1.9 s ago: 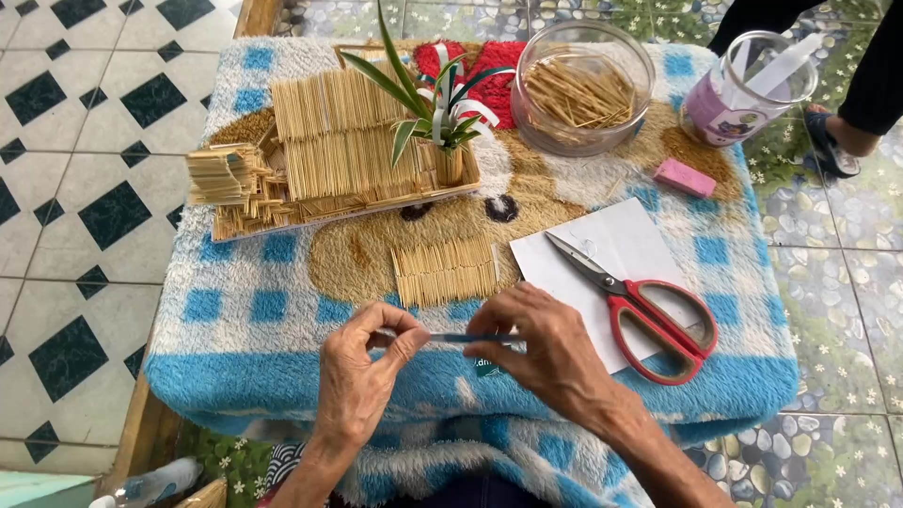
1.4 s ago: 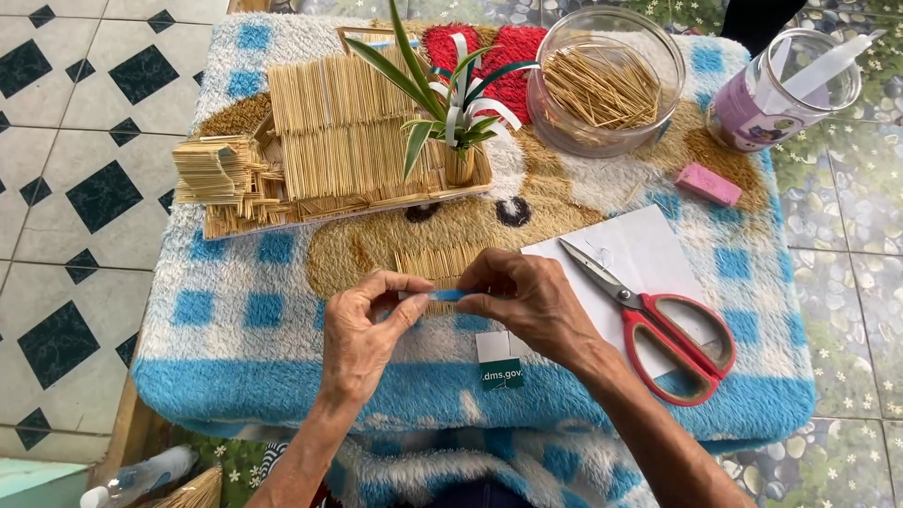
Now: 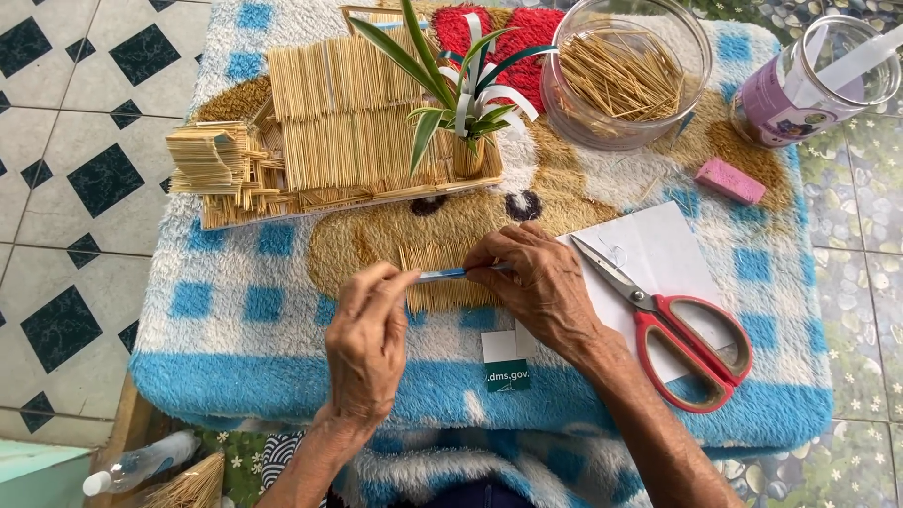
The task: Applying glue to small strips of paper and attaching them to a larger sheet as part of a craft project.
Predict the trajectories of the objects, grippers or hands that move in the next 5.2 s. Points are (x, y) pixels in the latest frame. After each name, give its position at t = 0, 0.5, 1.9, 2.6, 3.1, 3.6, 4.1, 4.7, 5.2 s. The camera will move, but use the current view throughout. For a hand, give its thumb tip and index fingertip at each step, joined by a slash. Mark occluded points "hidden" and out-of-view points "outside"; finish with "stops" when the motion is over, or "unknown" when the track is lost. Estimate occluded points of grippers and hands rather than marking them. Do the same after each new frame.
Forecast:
narrow blue and white paper strip: (449, 274) (451, 269) (463, 267) (459, 271) (451, 274) (456, 292) (461, 283) (448, 293) (654, 272)
red-handled scissors: (662, 317) (662, 317) (662, 317) (662, 317) (662, 317) (662, 317) (662, 317) (673, 311) (741, 283)
left hand: (398, 291)/(410, 271) (426, 297)/(434, 266) (436, 297)/(437, 268) (430, 301)/(435, 270) (407, 287)/(402, 269) (420, 294)/(421, 291) (428, 301)/(428, 283) (409, 302)/(402, 294) (624, 256)/(611, 262)
right hand: (466, 272)/(469, 268) (459, 265)/(464, 264) (487, 259)/(496, 265) (489, 272)/(495, 267) (490, 275)/(496, 275) (486, 284)/(484, 292) (531, 295)/(533, 276) (697, 350)/(710, 323) (752, 322)/(780, 299)

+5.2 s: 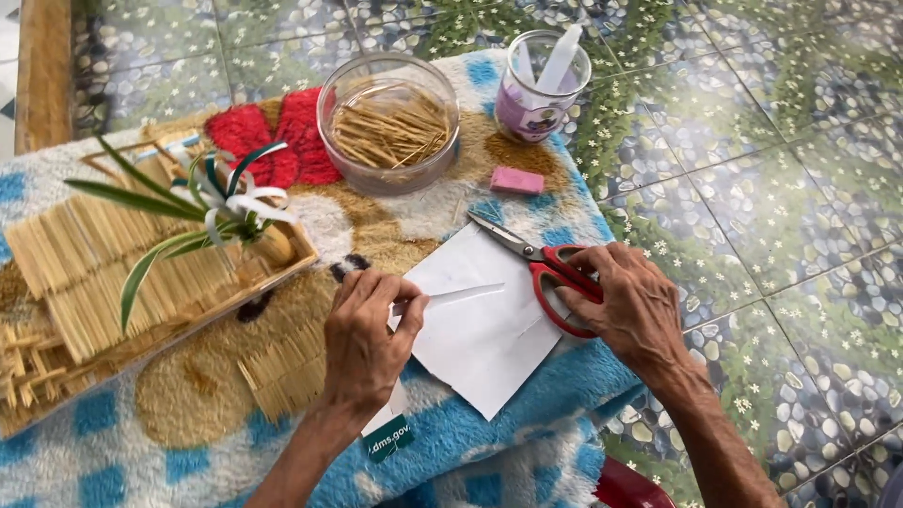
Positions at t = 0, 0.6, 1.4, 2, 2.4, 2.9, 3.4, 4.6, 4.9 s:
narrow blue and white paper strip: (454, 295) (452, 297) (471, 290) (473, 307) (460, 302) hidden hidden (448, 303) (448, 303)
small white glue bottle: (525, 71) (525, 71) (525, 71) (539, 56) (553, 42) (419, 267) (420, 265) (482, 279) (507, 279)
white conical glue cap: hidden hidden hidden hidden (581, 13) (430, 290) (422, 240) (400, 270) (397, 271)
left hand: (425, 291)/(416, 302) (436, 290)/(422, 294) (461, 296)/(455, 292) (452, 293)/(446, 287) (424, 280)/(424, 280) (408, 288)/(403, 262) (413, 283)/(409, 253) (403, 266)/(408, 255) (417, 276)/(414, 266)
right hand: (565, 295)/(576, 267) (486, 303)/(459, 289) (536, 157)/(538, 158) (535, 64)/(540, 76) (548, 20)/(571, 27) (415, 275)/(432, 256) (418, 290)/(422, 267) (483, 295)/(486, 282) (508, 290)/(507, 279)

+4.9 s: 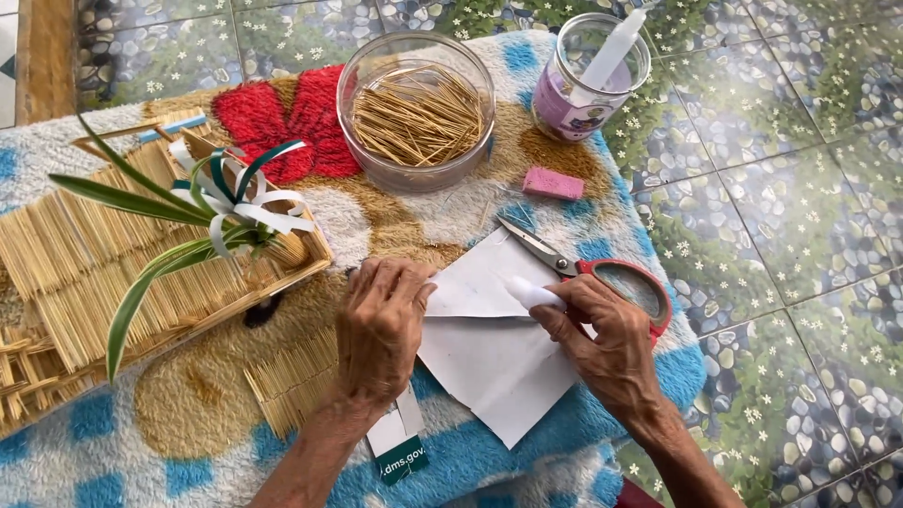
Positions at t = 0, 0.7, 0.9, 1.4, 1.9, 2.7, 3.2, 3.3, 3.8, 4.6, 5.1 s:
narrow blue and white paper strip: (473, 315) (495, 310) (489, 282) (487, 287) (486, 289) (461, 292) (458, 292) (456, 293) (460, 290) (468, 293) (475, 292)
small white glue bottle: (536, 295) (549, 306) (551, 305) (534, 294) (529, 295) (494, 283) (488, 278) (482, 280) (491, 277) (501, 276) (512, 271)
left hand: (435, 283)/(433, 272) (476, 318)/(464, 317) (469, 313)/(465, 301) (455, 311)/(452, 312) (456, 309)/(457, 304) (439, 315)/(445, 301) (438, 314)/(439, 312) (439, 311)/(438, 317) (434, 304)/(439, 306) (443, 302)/(449, 307) (443, 297)/(454, 305)
right hand: (537, 308)/(536, 294) (555, 317)/(556, 295) (556, 315)/(554, 293) (538, 303)/(538, 279) (532, 303)/(534, 282) (489, 284)/(486, 266) (478, 275)/(482, 269) (470, 278)/(475, 270) (477, 273)/(483, 271) (490, 274)/(496, 273) (501, 270)/(508, 267)

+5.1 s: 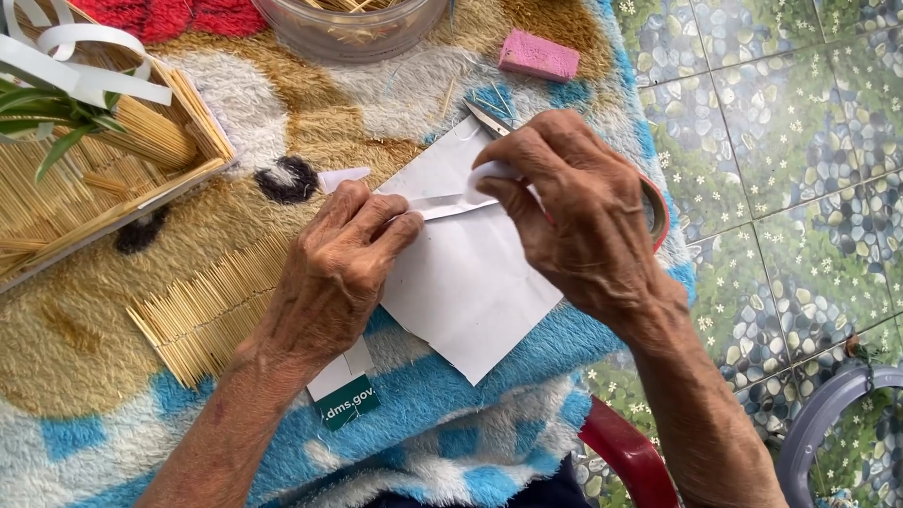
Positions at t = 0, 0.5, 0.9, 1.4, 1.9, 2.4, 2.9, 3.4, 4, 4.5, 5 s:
small white glue bottle: (492, 176) (489, 173) (502, 172) (530, 169) (466, 181) (466, 184) (463, 180) (491, 182) (536, 175) (519, 174) (532, 162)
right hand: (478, 174)/(488, 170) (482, 172)/(487, 175) (498, 170)/(502, 167) (518, 166)/(526, 161) (458, 172)/(460, 179) (458, 181)/(463, 175) (450, 173)/(457, 176) (481, 178)/(488, 174) (527, 167)/(533, 163) (508, 170)/(514, 167) (522, 160)/(534, 152)

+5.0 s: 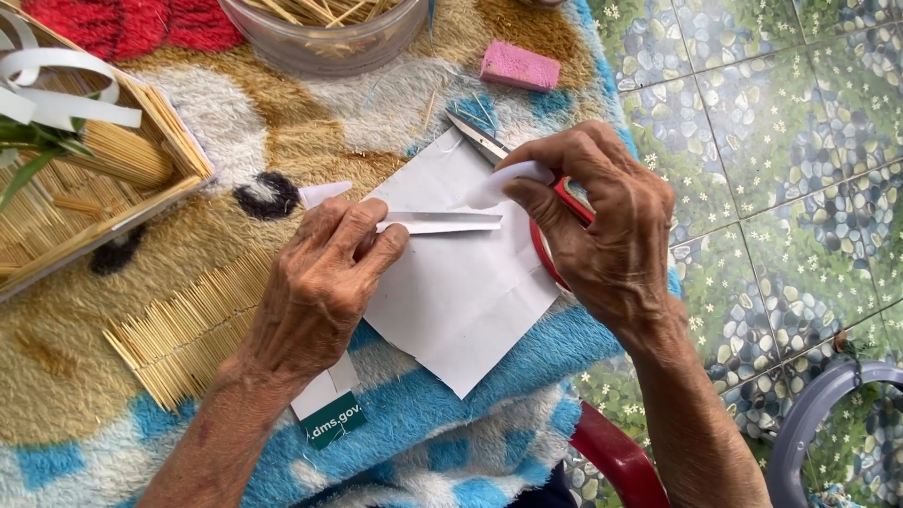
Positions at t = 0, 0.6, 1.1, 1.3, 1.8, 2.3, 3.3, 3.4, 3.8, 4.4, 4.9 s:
narrow blue and white paper strip: (440, 220) (429, 197) (440, 206) (430, 210) stops
small white glue bottle: (511, 179) (557, 167) (597, 188) (650, 192) (703, 227) (702, 227) (694, 237) (699, 237) (703, 244) (611, 358) (558, 309)
single wooden toothpick: hidden hidden hidden hidden hidden hidden hidden hidden hidden (509, 370) (394, 263)
left hand: (382, 231)/(396, 226) (395, 223)/(371, 192) (429, 259)/(388, 262) (429, 211)/(420, 205) outside outside outside outside outside (476, 379)/(488, 371) (346, 277)/(360, 261)
right hand: (501, 177)/(512, 169) (574, 157)/(570, 148) (627, 182)/(606, 175) (682, 189)/(659, 174) (742, 227)/(704, 210) (737, 229)/(705, 210) (732, 235)/(694, 218) (736, 239)/(695, 223) (739, 240)/(703, 220) (646, 336)/(586, 341) (584, 301)/(543, 296)

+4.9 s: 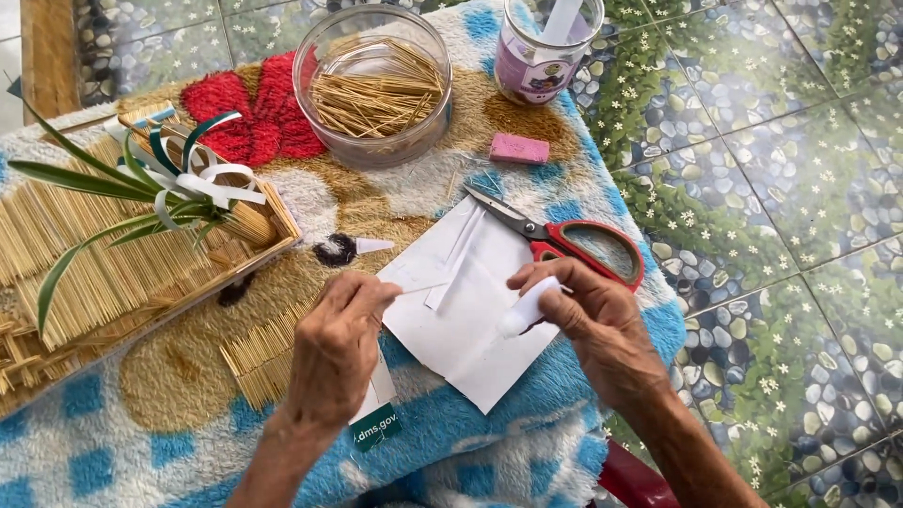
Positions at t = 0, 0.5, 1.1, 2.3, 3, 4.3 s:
small white glue bottle: (529, 306) (533, 248) (477, 224) (460, 210) (474, 205) (450, 230)
single wooden toothpick: (420, 289) (434, 266) (429, 267) (418, 268) stops
left hand: (386, 300)/(396, 287) (391, 285)/(413, 263) (394, 278)/(410, 263) (385, 275)/(398, 272) (381, 277)/(398, 269) (381, 278)/(391, 275)
right hand: (542, 296)/(522, 300) (546, 237)/(537, 243) (465, 225)/(472, 213) (451, 207)/(455, 203) (470, 200)/(475, 197) (443, 227)/(448, 220)

